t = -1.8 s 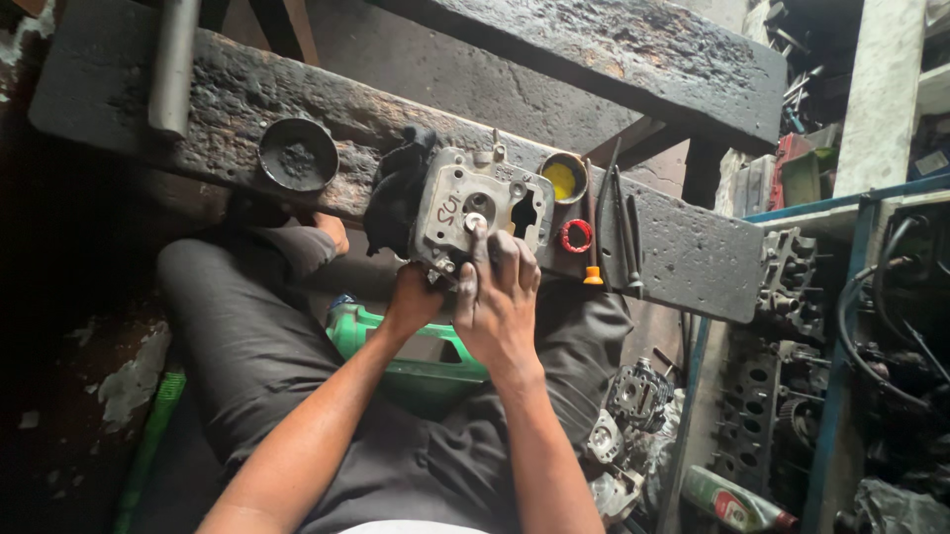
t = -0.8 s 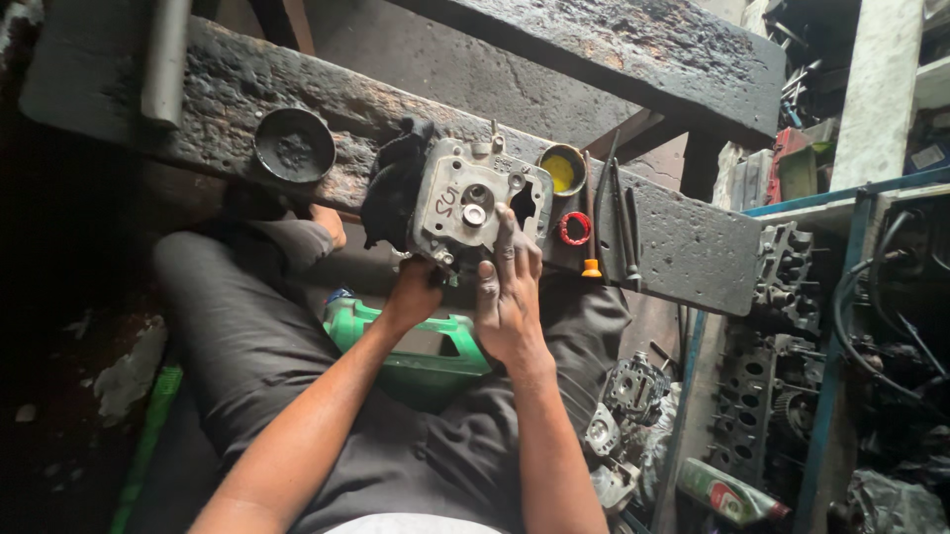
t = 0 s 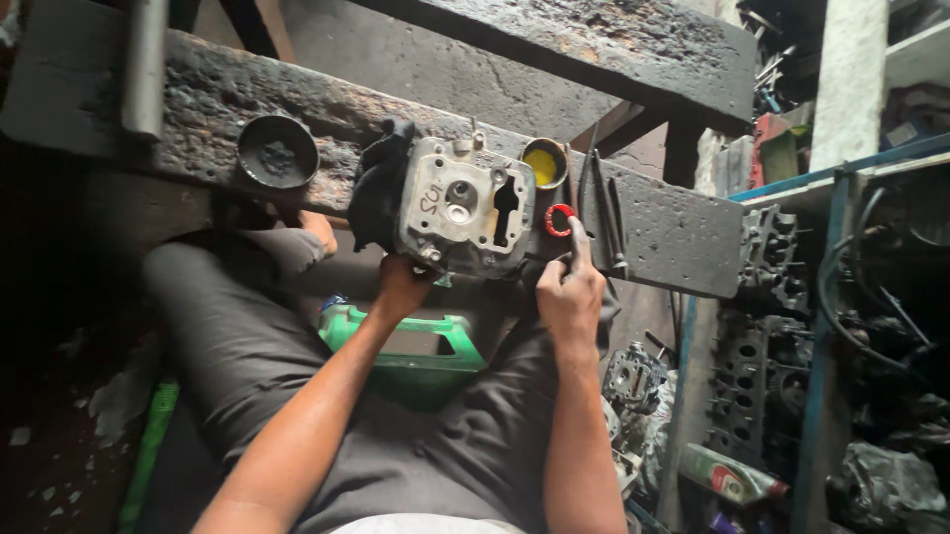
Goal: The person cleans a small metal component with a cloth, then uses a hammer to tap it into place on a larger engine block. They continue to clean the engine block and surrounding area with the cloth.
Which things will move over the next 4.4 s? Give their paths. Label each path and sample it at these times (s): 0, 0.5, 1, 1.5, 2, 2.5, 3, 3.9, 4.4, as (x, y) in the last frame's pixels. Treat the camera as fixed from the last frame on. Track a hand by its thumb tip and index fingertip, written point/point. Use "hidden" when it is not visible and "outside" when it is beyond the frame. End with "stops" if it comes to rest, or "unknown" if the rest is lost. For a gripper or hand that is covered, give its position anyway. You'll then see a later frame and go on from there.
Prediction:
left hand: (442, 271)/(434, 261) (425, 276)/(423, 278) (429, 279)/(428, 270) (430, 280)/(430, 274) (433, 281)/(434, 265) (435, 281)/(435, 269) (435, 278)/(439, 265) (440, 279)/(439, 260) (439, 282)/(442, 273)
right hand: (560, 260)/(575, 214) (553, 259)/(568, 217) (556, 256)/(569, 216) (554, 256)/(566, 217) (554, 258)/(566, 218) (555, 256)/(567, 215) (495, 279)/(510, 237) (493, 259)/(511, 210) (484, 264)/(514, 214)

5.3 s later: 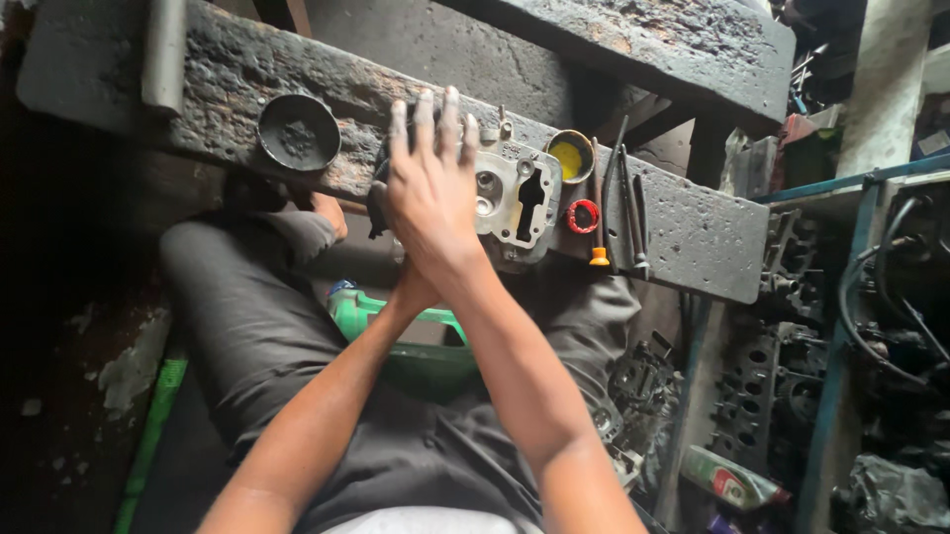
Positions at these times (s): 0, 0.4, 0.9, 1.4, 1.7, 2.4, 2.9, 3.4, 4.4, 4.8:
dark cloth rag: (378, 193) (375, 218) (384, 203) (394, 184) stops
left hand: (459, 253)/(464, 231) (463, 259)/(454, 241) (454, 256)/(445, 235) (449, 265)/(448, 256) (457, 267)/(448, 254) (447, 270)/(453, 257) (448, 270)/(456, 254) (447, 270)/(458, 254) (447, 265)/(452, 255) (452, 259)/(454, 246)
right hand: (384, 173)/(402, 106) (375, 161)/(380, 162) (373, 178)/(366, 121) (496, 310)/(522, 234) (483, 307)/(509, 229) (487, 263)/(491, 222) (481, 262)/(493, 216) (491, 261)/(497, 216) (495, 258)/(504, 208) (390, 227)/(426, 161)

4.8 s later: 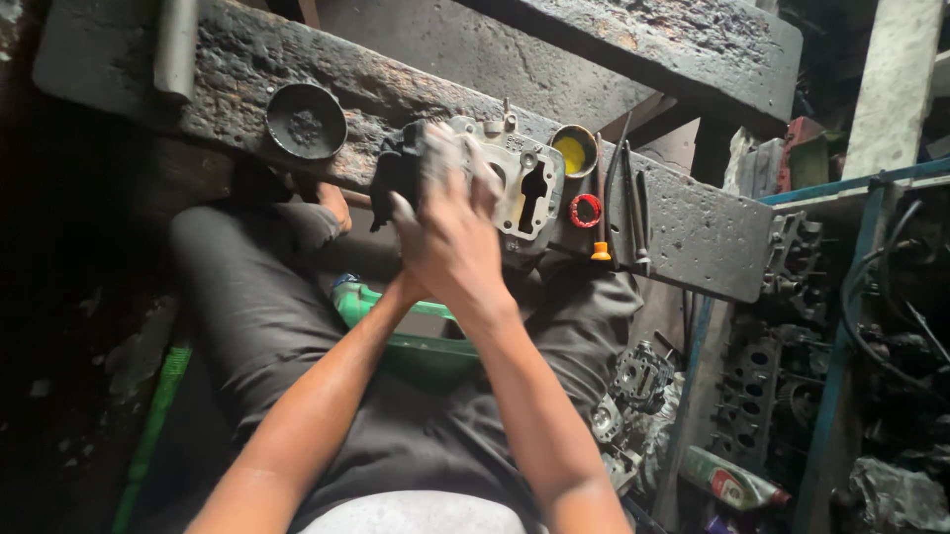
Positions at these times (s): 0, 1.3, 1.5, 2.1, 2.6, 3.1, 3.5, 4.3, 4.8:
silver engine valve: hidden (468, 188) (460, 184) (450, 197) (444, 203) (451, 197) stops
left hand: (462, 252)/(465, 239) (459, 260)/(444, 238) (435, 247)/(438, 226) (424, 231)/(432, 229) (423, 238)/(428, 232) (422, 251)/(428, 243) (423, 246)/(426, 234) stops
right hand: (402, 212)/(439, 148) (448, 288)/(448, 277) (459, 251)/(451, 252) (430, 244)/(417, 241) (423, 253)/(408, 251) (441, 233)/(425, 230) (435, 242)/(420, 237) (453, 229)/(440, 221) (440, 245)/(423, 238)

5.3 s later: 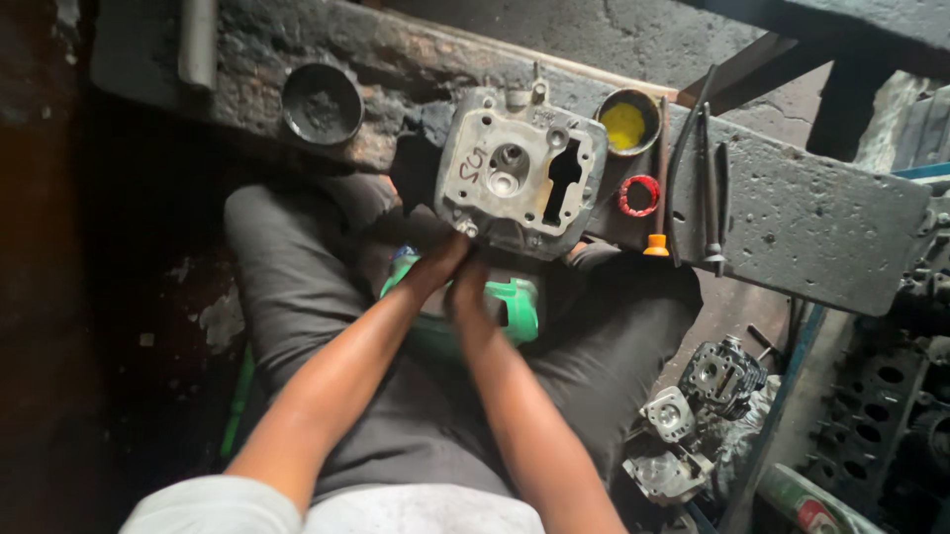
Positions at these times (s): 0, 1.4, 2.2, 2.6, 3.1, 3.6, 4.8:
left hand: (473, 232)/(480, 230) (470, 227)/(475, 219) (466, 211)/(475, 215) (475, 215)/(481, 211) (476, 214)/(485, 206) (478, 218)/(485, 210) (474, 249)/(487, 236)
right hand: (487, 230)/(470, 222) (490, 219)/(474, 210) (465, 234)/(449, 225) (481, 233)/(466, 223) (474, 244)/(459, 233) (478, 244)/(465, 232) (511, 198)/(502, 188)

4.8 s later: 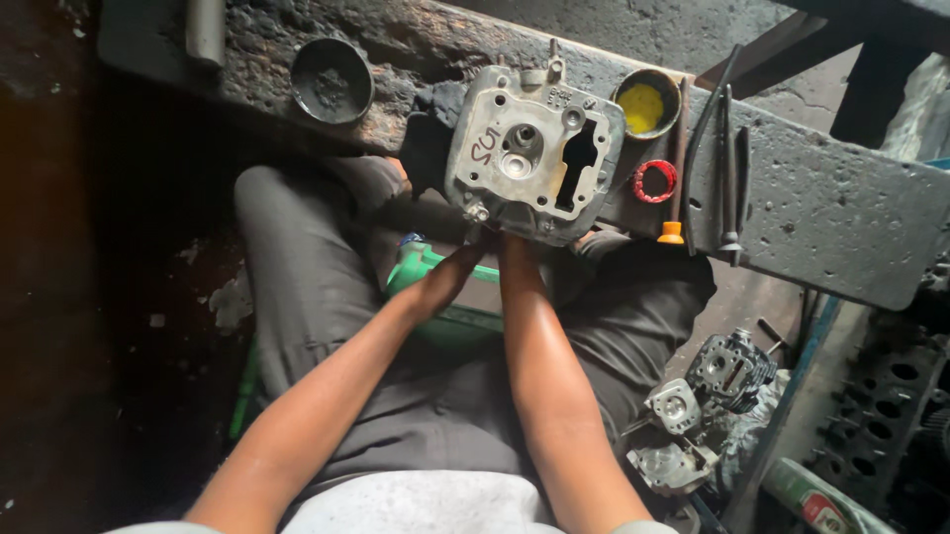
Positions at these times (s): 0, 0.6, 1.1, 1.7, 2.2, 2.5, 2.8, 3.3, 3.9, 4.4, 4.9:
silver engine valve: (515, 166) (521, 157) (518, 153) (503, 151) (505, 145) (500, 148) (498, 149) (506, 152) (517, 155) stops
left hand: (479, 241)/(492, 227) (481, 205)/(492, 203) (489, 191)/(503, 195) (486, 267)/(477, 274) (650, 153)/(646, 123) (639, 133)/(628, 117) (640, 139)/(628, 122) (609, 160)/(625, 116) (511, 213)/(505, 167) (514, 211)/(511, 170) (509, 213)/(520, 169)
right hand: (516, 189)/(508, 179) (491, 213)/(487, 203) (483, 221)/(484, 211) (488, 218)/(491, 204) (497, 246)/(496, 236) (492, 236)/(491, 228) (483, 231)/(492, 231) (480, 236)/(485, 233) (492, 228)/(497, 206) (494, 224)/(504, 205) (494, 224)/(495, 213)

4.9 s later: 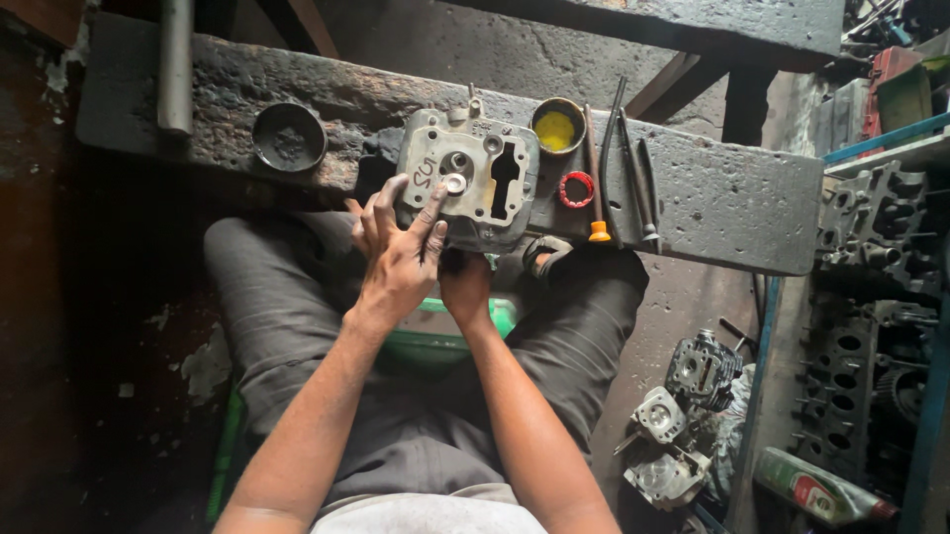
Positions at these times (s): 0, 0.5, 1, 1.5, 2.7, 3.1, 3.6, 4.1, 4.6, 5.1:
silver engine valve: (454, 182) (454, 188) (455, 182) (457, 182) (453, 188) (459, 188) (459, 188) (455, 193) (462, 195) (458, 204)
left hand: (445, 231)/(448, 193) (447, 234)/(434, 186) (447, 233)/(443, 195) (437, 220)/(435, 177) (435, 254)/(438, 247) (439, 257)/(443, 245) (451, 263)/(431, 230) (431, 254)/(451, 247) (434, 261)/(445, 254) (431, 257)/(442, 251)
right hand: (443, 250)/(442, 240) (442, 256)/(443, 239) (438, 254)/(438, 253) (443, 256)/(443, 240) (436, 266)/(444, 261) (441, 275)/(444, 268) (484, 222)/(482, 217) (469, 213)/(458, 207) (476, 214)/(462, 207) (461, 246)/(446, 238)

